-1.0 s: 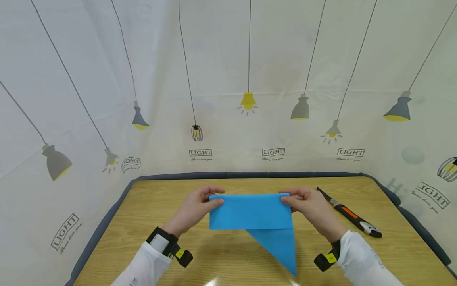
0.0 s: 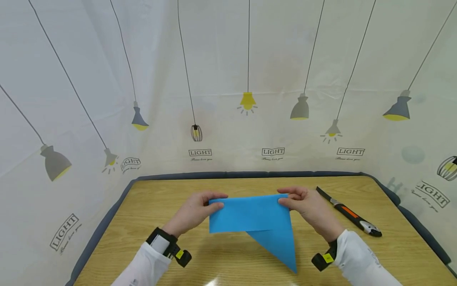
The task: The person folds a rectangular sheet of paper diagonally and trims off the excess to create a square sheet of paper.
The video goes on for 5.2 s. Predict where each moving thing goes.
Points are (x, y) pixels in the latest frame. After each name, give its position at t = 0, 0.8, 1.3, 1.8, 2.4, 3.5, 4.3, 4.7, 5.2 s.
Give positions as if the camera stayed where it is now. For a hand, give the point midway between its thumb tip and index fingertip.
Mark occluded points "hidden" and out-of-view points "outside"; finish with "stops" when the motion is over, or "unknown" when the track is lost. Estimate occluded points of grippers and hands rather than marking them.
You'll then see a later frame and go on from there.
blue paper sheet: (260, 220) (257, 220) (255, 221) (253, 225) (251, 225) (251, 226) (247, 227) (243, 225) (240, 226)
left hand: (226, 197) (224, 198) (222, 202) (235, 206) (242, 203) (243, 204) (238, 208) (235, 206) (246, 204)
right hand: (277, 192) (276, 192) (273, 193) (265, 195) (263, 194) (258, 199) (260, 201) (263, 212) (257, 213)

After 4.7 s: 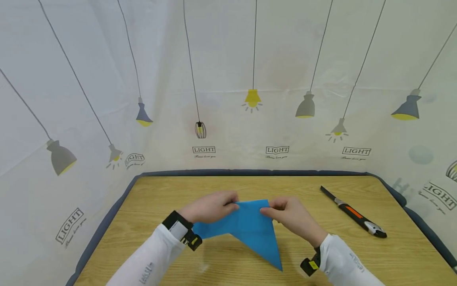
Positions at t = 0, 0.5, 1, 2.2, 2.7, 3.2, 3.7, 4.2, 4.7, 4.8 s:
blue paper sheet: (246, 223) (244, 224) (244, 224) (247, 224) (248, 223) (250, 222) (255, 221) (261, 219) stops
left hand: (238, 205) (249, 202) (244, 205) (240, 208) (238, 210) (238, 210) (233, 211) (232, 209) (225, 210) (226, 211)
right hand: (267, 210) (261, 211) (259, 208) (263, 197) (265, 197) (268, 196) (272, 194) (277, 194) stops

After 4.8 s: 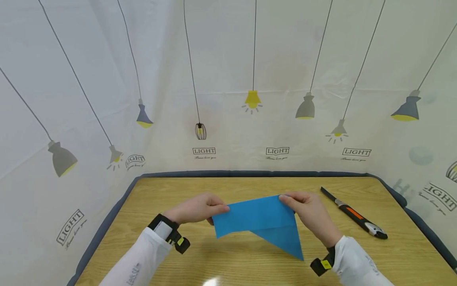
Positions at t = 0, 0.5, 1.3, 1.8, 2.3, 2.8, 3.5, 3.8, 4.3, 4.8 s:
blue paper sheet: (263, 219) (266, 218) (265, 218) (264, 219) (260, 227) (258, 236) stops
left hand: (227, 212) (224, 209) (222, 199) (221, 199) (219, 202) (218, 214) (248, 227) (248, 228) (250, 230) (261, 238)
right hand: (279, 194) (283, 193) (284, 194) (281, 197) (277, 203) (272, 213) (271, 214) (269, 215) (268, 231) (268, 231)

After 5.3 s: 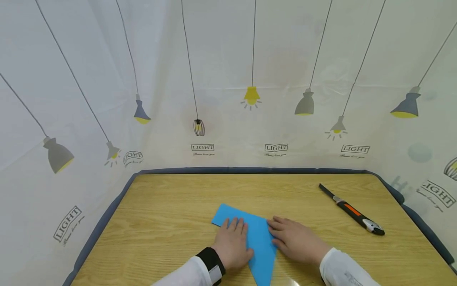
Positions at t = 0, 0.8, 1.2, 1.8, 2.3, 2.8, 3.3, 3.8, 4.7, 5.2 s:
blue paper sheet: (254, 234) (251, 231) (249, 231) (248, 231) (249, 231) (249, 231) (249, 231) (249, 231) (247, 229) (246, 228)
black and orange utility knife: (352, 211) (352, 211) (352, 211) (352, 211) (352, 211) (350, 210) (346, 209) (332, 214) (297, 222) (286, 227)
right hand: (267, 230) (254, 248) (253, 247) (261, 243) (316, 210) (341, 207) (342, 210) (328, 215) (293, 222) (284, 226)

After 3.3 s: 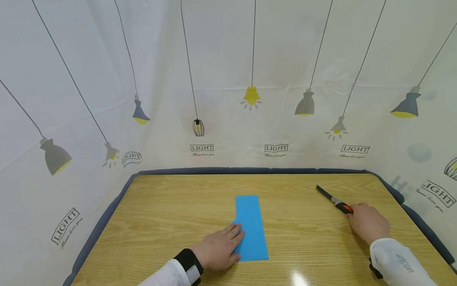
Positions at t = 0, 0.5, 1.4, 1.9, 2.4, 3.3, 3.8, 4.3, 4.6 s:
black and orange utility knife: (347, 209) (332, 214) (298, 223) (287, 228) (289, 234) (290, 238) stops
right hand: (343, 210) (328, 216) (293, 222) (285, 227) (287, 232) (288, 236) stops

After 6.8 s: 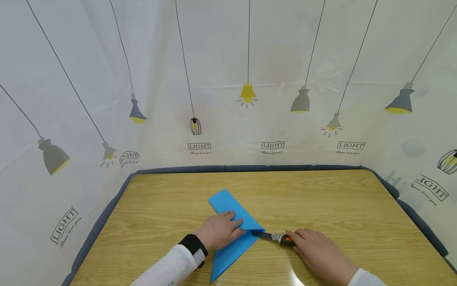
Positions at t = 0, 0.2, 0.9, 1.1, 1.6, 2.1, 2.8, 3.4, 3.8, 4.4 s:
black and orange utility knife: (287, 240) (285, 239) (286, 240) (286, 240) (288, 237) (290, 237) (288, 238) (282, 235) stops
right hand: (286, 236) (284, 236) (284, 238) (284, 237) (286, 235) (288, 234) (287, 235) (279, 232) stops

